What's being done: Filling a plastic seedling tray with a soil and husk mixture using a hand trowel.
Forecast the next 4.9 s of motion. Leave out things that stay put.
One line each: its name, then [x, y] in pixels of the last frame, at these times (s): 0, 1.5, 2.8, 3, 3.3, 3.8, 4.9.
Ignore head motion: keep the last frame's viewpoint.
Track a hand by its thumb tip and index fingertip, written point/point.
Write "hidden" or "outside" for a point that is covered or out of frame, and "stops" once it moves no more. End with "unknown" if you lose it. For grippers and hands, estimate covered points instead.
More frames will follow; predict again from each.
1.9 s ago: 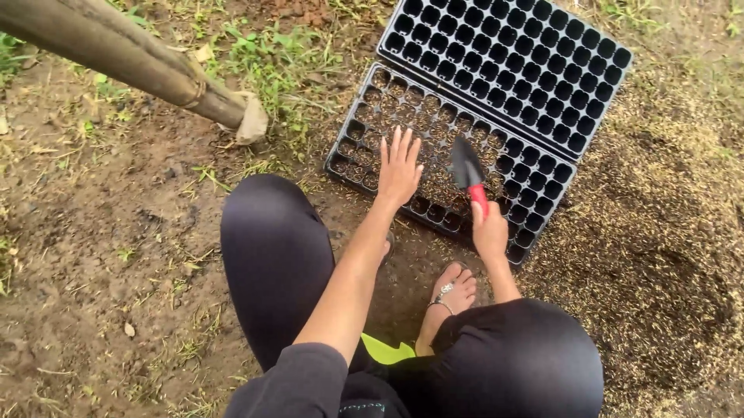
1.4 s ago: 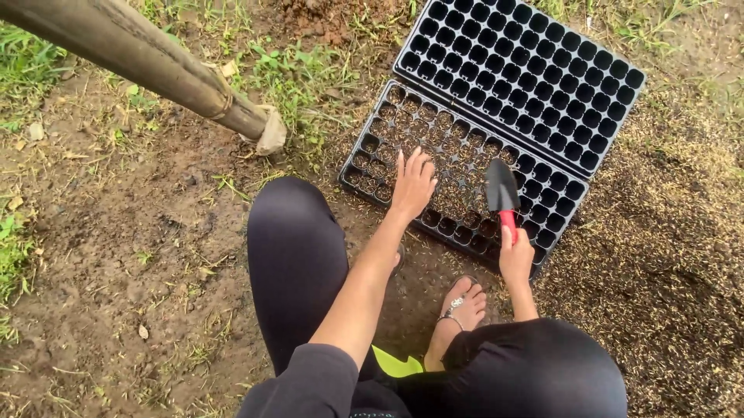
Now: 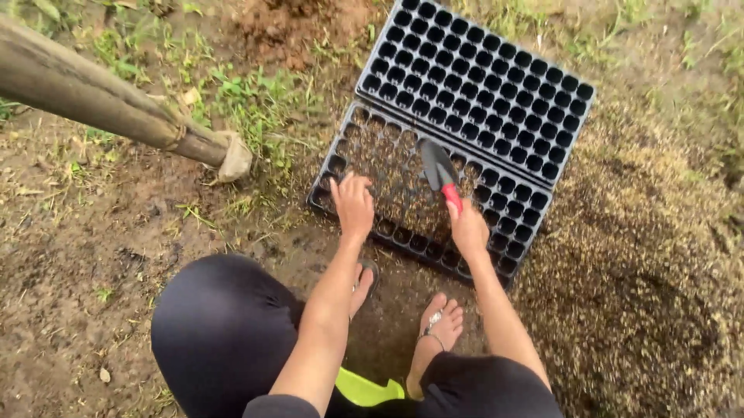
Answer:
hand trowel with black blade and red handle: [444, 179] [496, 223] outside outside [686, 387] [702, 412] [572, 286]
left hand: [364, 189]/[372, 184] [410, 211]/[416, 195] [612, 336]/[634, 323] [640, 350]/[664, 335] [610, 327]/[630, 313] [587, 314]/[605, 304] [477, 243]/[488, 230]
right hand: [446, 204]/[456, 208] [489, 249]/[499, 259] outside outside [664, 390]/[652, 391] outside/[671, 415] [572, 305]/[559, 303]

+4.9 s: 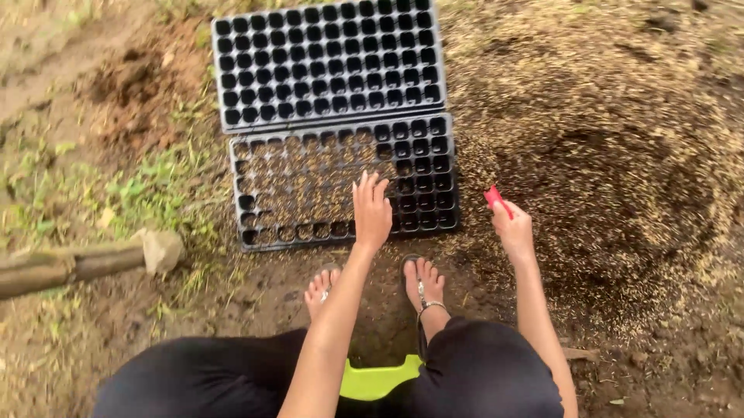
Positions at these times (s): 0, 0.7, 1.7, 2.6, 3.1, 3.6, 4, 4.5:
hand trowel with black blade and red handle: [487, 186] [425, 193] [361, 217] [326, 218] [338, 208] [314, 224] [330, 214] [331, 227]
left hand: [384, 198]/[386, 181] [358, 204]/[357, 188] [308, 213]/[309, 199] [276, 221]/[277, 205] [244, 245]/[241, 225] [241, 250]/[241, 231] [241, 250]/[243, 231] [234, 245]/[239, 226]
right hand: [494, 204]/[486, 208] [427, 217]/[429, 216] [376, 228]/[378, 218] [346, 227]/[348, 215] [355, 225]/[359, 211] [332, 240]/[337, 230] [350, 224]/[353, 211] [353, 227]/[351, 213]

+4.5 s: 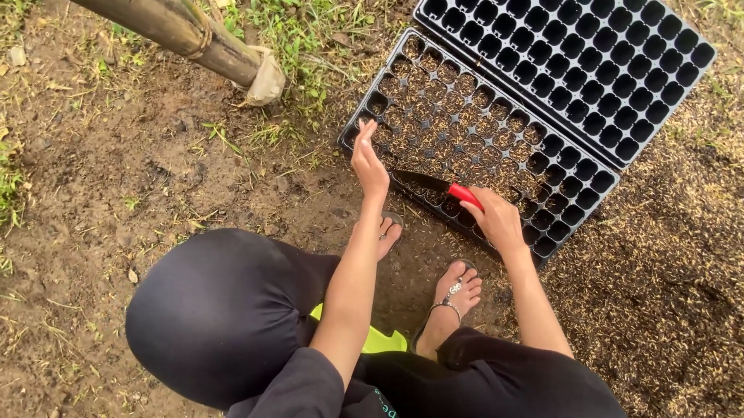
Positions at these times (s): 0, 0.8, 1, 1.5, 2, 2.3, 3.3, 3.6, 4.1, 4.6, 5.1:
hand trowel with black blade and red handle: [439, 187] [438, 177] [462, 146] [487, 177] [538, 205] [498, 201] [525, 164] [510, 186] [523, 170] [513, 171] [497, 179]
left hand: [361, 139]/[375, 123] [361, 141]/[379, 127] [371, 139]/[388, 127] [400, 138]/[413, 127] [439, 151]/[448, 141] [452, 155]/[459, 145] [400, 146]/[411, 132] [409, 151]/[420, 138] [403, 157]/[417, 146] [406, 155]/[420, 145] [411, 159]/[424, 150]
right hand: [462, 204]/[468, 190] [449, 202]/[455, 197] [467, 170]/[472, 172] [490, 201]/[494, 205] [524, 233]/[521, 240] [499, 225]/[503, 229] [514, 193]/[513, 198] [497, 214]/[490, 229] [504, 202]/[492, 214] [495, 200]/[484, 215] [486, 204]/[474, 223]

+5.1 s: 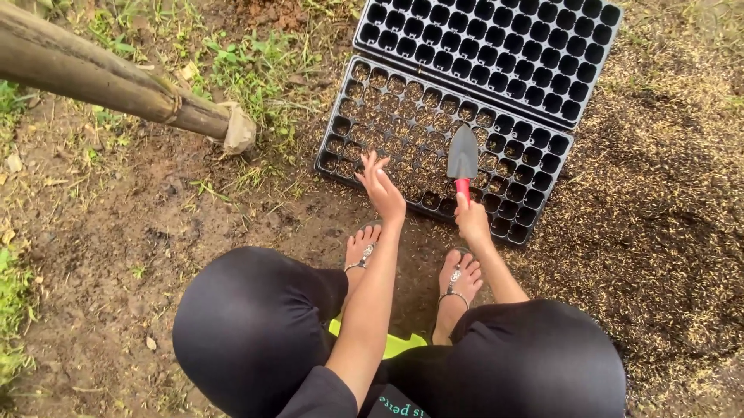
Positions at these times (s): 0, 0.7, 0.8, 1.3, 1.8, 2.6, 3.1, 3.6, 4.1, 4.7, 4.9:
hand trowel with black blade and red handle: [463, 168] [583, 226] [604, 261] [589, 301] [624, 218] [661, 249] [732, 207] [644, 118] [533, 120] [455, 161] [434, 161]
left hand: [378, 168]/[388, 158] [487, 198]/[485, 164] [508, 206]/[506, 171] [591, 234]/[604, 208] [622, 222]/[637, 202] [694, 200]/[683, 199] [653, 116]/[666, 126] [522, 39]/[550, 46] [440, 67]/[468, 71] [391, 113]/[416, 113] [361, 128]/[378, 121]
right hand: [459, 194]/[454, 214] [569, 245]/[551, 250] [595, 275]/[574, 279] [595, 311]/[571, 318] [627, 225]/[606, 228] [647, 265]/[623, 266] [735, 242]/[703, 251] [675, 148]/[653, 162] [554, 143]/[557, 165] [466, 175]/[466, 193] [446, 177]/[444, 188]

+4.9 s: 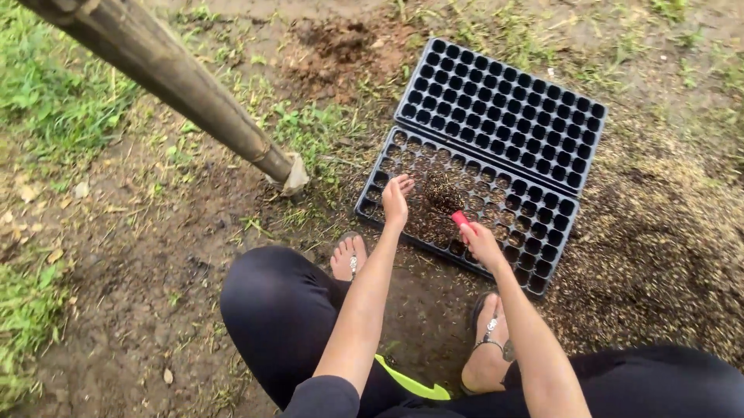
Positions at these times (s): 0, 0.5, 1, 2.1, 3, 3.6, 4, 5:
hand trowel with black blade and red handle: [452, 210] [410, 210] [409, 205] [404, 191] [395, 205] [384, 204] [392, 208] [404, 212]
left hand: [394, 178]/[407, 174] [366, 179]/[369, 173] [376, 174]/[380, 165] [372, 160]/[380, 152] [354, 166]/[364, 158] [350, 172]/[358, 163] [355, 173]/[363, 165] [356, 173]/[366, 166]
right hand: [463, 224]/[460, 234] [413, 226]/[417, 229] [407, 221]/[410, 226] [401, 209]/[404, 215] [390, 222]/[393, 229] [378, 221]/[381, 228] [384, 224]/[386, 232] [397, 230]/[398, 238]

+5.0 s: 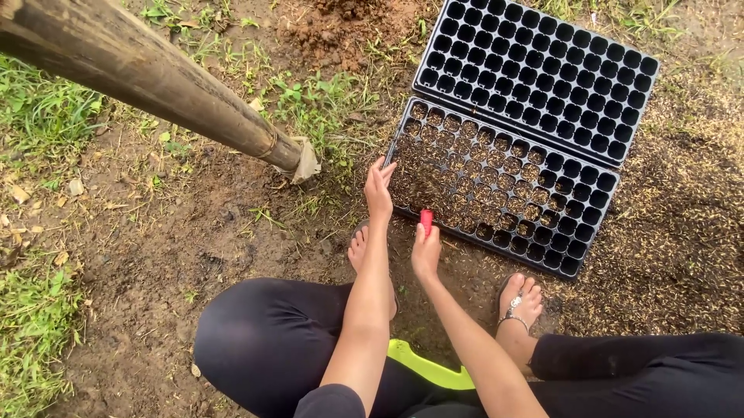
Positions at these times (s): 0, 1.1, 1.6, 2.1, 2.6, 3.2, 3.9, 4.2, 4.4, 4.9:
hand trowel with black blade and red handle: [427, 204] [438, 166] [433, 147] [433, 143] [434, 136] [435, 148] [479, 147] [468, 117] [466, 107] [471, 113]
left hand: [373, 168]/[383, 156] [390, 137]/[395, 127] [414, 105]/[413, 97] [414, 105]/[417, 96] [411, 103]/[415, 94] [410, 102]/[416, 95] [401, 115]/[408, 108] [413, 104]/[417, 98] [414, 102]/[415, 97] [426, 103]/[420, 92]
right hand: [420, 225]/[420, 232] [436, 186]/[433, 193] [428, 167]/[427, 175] [422, 161]/[424, 170] [419, 157]/[423, 165] [424, 169]/[422, 178] [479, 171]/[477, 180] [485, 136]/[490, 134] [483, 125]/[489, 122] [485, 131]/[495, 124]

